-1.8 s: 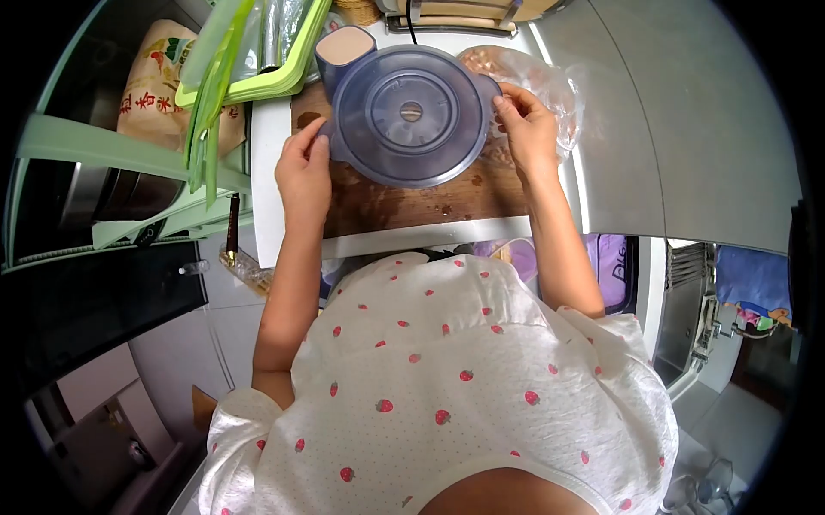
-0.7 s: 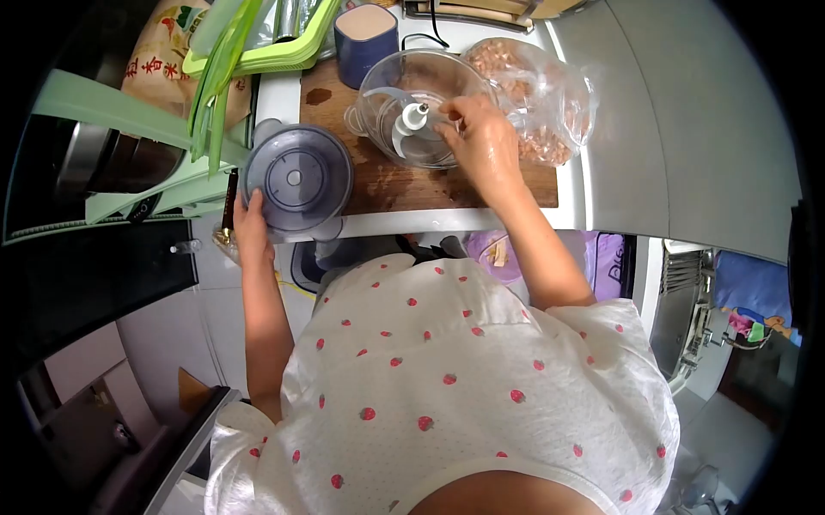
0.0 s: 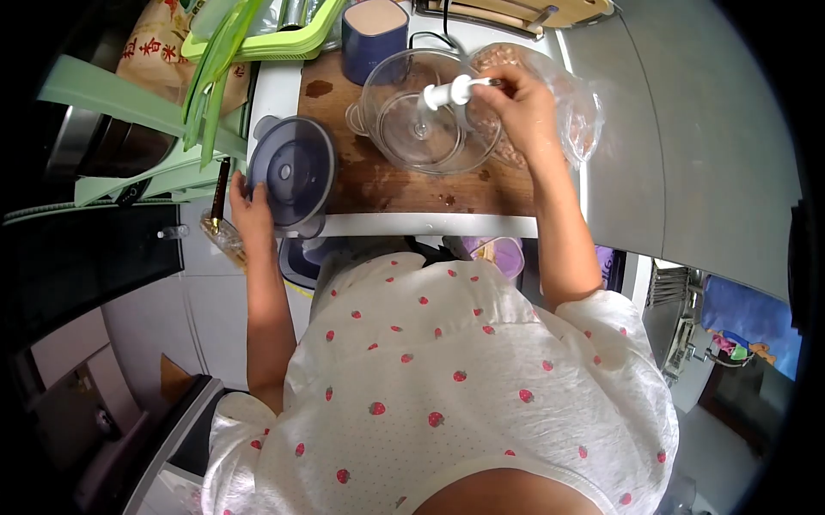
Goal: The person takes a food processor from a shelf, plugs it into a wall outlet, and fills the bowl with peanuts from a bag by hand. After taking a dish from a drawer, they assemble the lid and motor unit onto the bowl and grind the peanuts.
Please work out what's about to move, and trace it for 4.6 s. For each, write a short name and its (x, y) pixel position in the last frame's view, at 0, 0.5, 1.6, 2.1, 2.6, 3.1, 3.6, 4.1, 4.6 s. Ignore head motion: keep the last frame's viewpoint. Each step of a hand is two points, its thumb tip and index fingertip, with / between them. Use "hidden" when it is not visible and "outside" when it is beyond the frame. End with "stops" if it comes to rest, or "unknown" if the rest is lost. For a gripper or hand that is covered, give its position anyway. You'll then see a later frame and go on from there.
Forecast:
round translucent blue lid: (291, 174) (316, 163) stops
chopper blade with white shaft: (446, 94) (443, 118) (430, 121) (432, 121) stops
clear plastic bag of peanuts: (548, 103) (548, 103) (548, 103) (548, 103) (548, 103) (548, 103) (548, 103) (559, 127) (565, 131)
left hand: (260, 184)/(239, 172) (271, 182)/(259, 162) (265, 171)/(252, 152) (364, 123)/(369, 113) (392, 145)/(381, 108) (390, 131)/(384, 104) (382, 150)/(369, 121) (385, 130)/(369, 94) (578, 94)/(572, 86)
right hand: (476, 92)/(481, 83) (464, 110)/(466, 94) (513, 141)/(522, 132) (483, 143)/(493, 140) (480, 164)/(490, 143) (478, 163)/(488, 143) (528, 173)/(531, 163) (596, 153)/(595, 147) (617, 132)/(618, 116)

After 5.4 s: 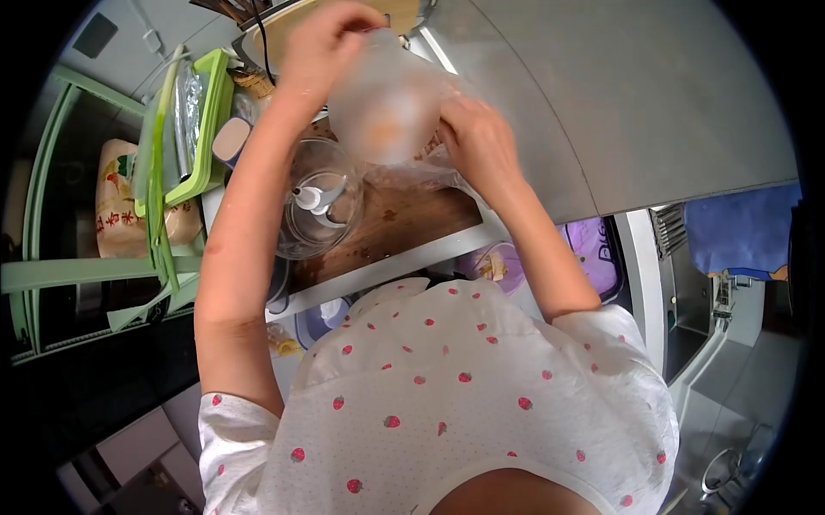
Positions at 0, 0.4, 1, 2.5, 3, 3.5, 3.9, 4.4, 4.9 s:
clear plastic bag of peanuts: (402, 122) (415, 130) (414, 123) (418, 122) (419, 117) (423, 121) (414, 110) stops
left hand: (359, 43)/(375, 29) (373, 108)/(372, 103) (370, 95)/(367, 94) (370, 117)/(363, 108) (358, 98)/(362, 92) (370, 128)/(372, 122) (376, 119)/(385, 110) (399, 123)/(394, 123) (382, 128)/(378, 127)
right hand: (442, 127)/(436, 115) (421, 114)/(429, 106) (421, 130)/(417, 130) (420, 121)/(418, 123) (439, 108)/(432, 107) (428, 132)/(416, 127) (449, 111)/(433, 104) (460, 124)/(461, 126) (428, 120)/(426, 118)

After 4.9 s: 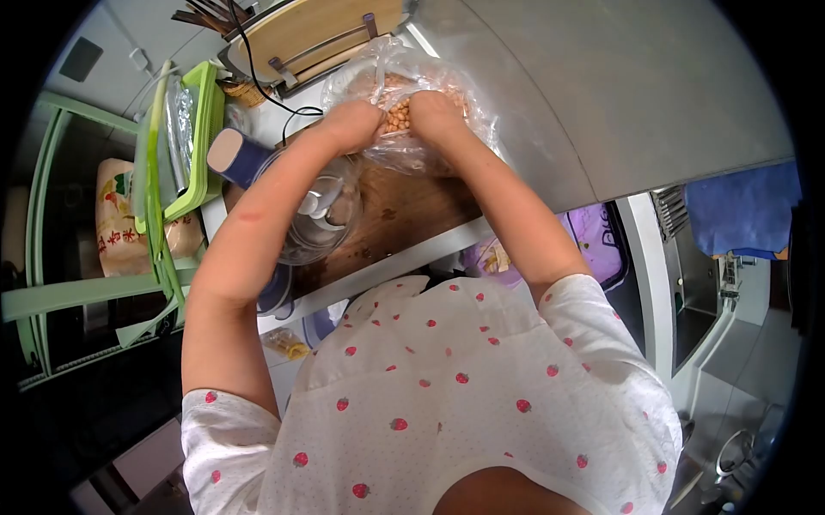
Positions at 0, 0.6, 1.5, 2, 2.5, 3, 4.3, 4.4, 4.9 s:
handful of peanuts: hidden hidden (399, 116) (405, 98) (411, 97) (400, 79) (318, 194) stops
left hand: (374, 128)/(370, 127) (379, 97)/(378, 97) (403, 93)/(402, 92) (392, 77)/(396, 80) (376, 73)/(396, 77) (340, 56)/(371, 59) (259, 163)/(275, 148) stops
right hand: (419, 116)/(418, 114) (415, 118)/(413, 110) (399, 97)/(390, 90) (420, 77)/(406, 81) (427, 71)/(414, 78) (415, 46)/(393, 59) (295, 159)/(284, 162) (297, 165)/(284, 164) (324, 137)/(316, 136)

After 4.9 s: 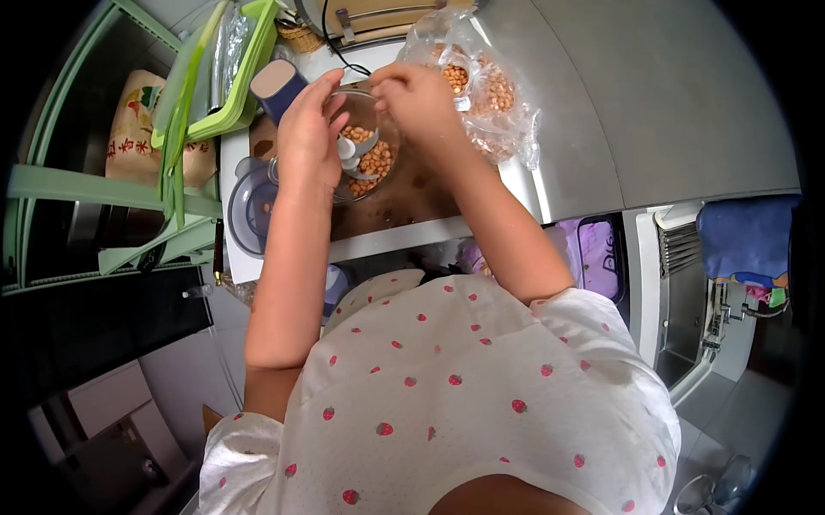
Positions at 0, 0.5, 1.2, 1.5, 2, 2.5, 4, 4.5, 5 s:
handful of peanuts: hidden hidden hidden hidden (443, 91) (450, 70) (372, 99) (368, 148) hidden
left hand: (329, 80)/(342, 74) (460, 63)/(467, 66) (437, 68)/(435, 62) (443, 65)/(435, 61) (438, 62)/(436, 67) (432, 46)/(438, 51) (332, 76)/(351, 73) (323, 78)/(340, 71) (336, 69)/(352, 64)
right hand: (391, 83)/(381, 81) (455, 83)/(444, 77) (446, 73)/(456, 75) (448, 68)/(451, 71) (445, 59)/(439, 67) (465, 53)/(453, 53) (382, 71)/(368, 69) (373, 85)/(355, 85) (374, 75)/(356, 80)

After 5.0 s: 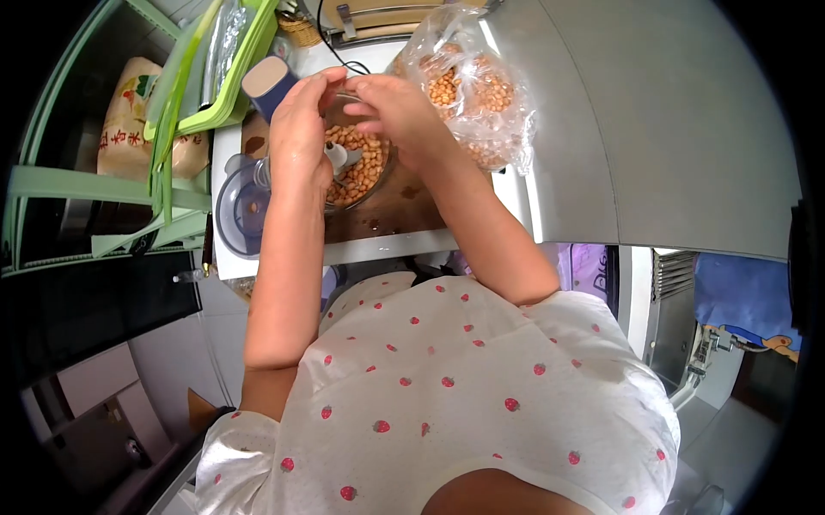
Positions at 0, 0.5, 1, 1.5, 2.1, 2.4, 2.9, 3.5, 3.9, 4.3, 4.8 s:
handful of peanuts: hidden hidden hidden hidden (440, 98) (441, 80) (456, 84) (424, 84) (362, 115) (353, 159) hidden
left hand: (322, 77)/(340, 71) (445, 72)/(453, 70) (442, 70)/(449, 71) (436, 73)/(432, 69) (436, 62)/(437, 67) (428, 61)/(434, 60) (437, 59)/(448, 61) (392, 53)/(408, 53) (327, 86)/(341, 83) (318, 91)/(330, 81) (300, 95)/(321, 88)
right hand: (363, 84)/(346, 87) (464, 78)/(458, 74) (449, 74)/(448, 72) (440, 87)/(452, 83) (434, 67)/(438, 68) (455, 57)/(444, 61) (474, 63)/(463, 62) (436, 54)/(422, 54) (373, 83)/(360, 84) (363, 92)/(346, 91) (351, 85)/(330, 102)

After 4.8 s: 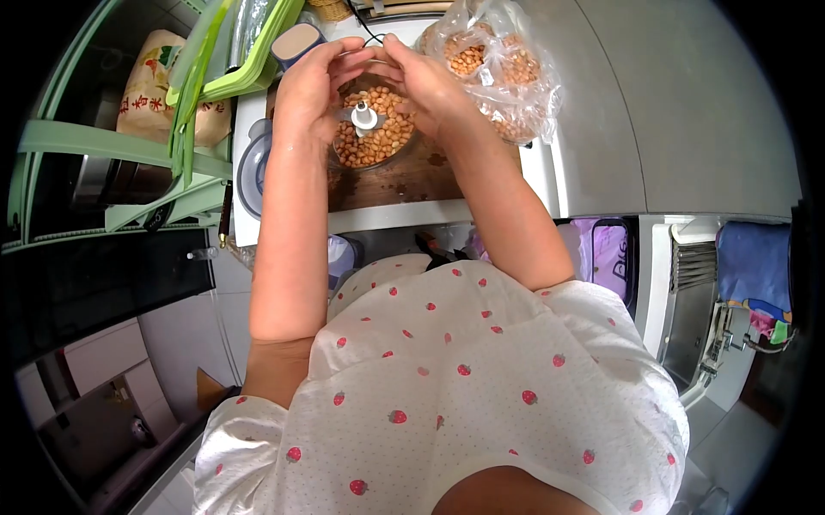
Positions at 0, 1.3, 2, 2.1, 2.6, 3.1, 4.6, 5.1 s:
handful of peanuts: hidden hidden hidden hidden (472, 50) (488, 63) (510, 54) (520, 59)
left hand: (339, 48)/(359, 44) (462, 46)/(457, 40) (468, 38)/(460, 44) (468, 39)/(460, 44) (452, 33)/(459, 36) (461, 39)/(466, 40) (483, 23)/(500, 29) (492, 27)/(506, 32)
right hand: (390, 41)/(367, 59) (472, 47)/(477, 52) (466, 38)/(471, 46) (462, 37)/(464, 43) (481, 27)/(467, 29) (492, 39)/(481, 40) (527, 37)/(516, 30) (532, 41)/(522, 36)

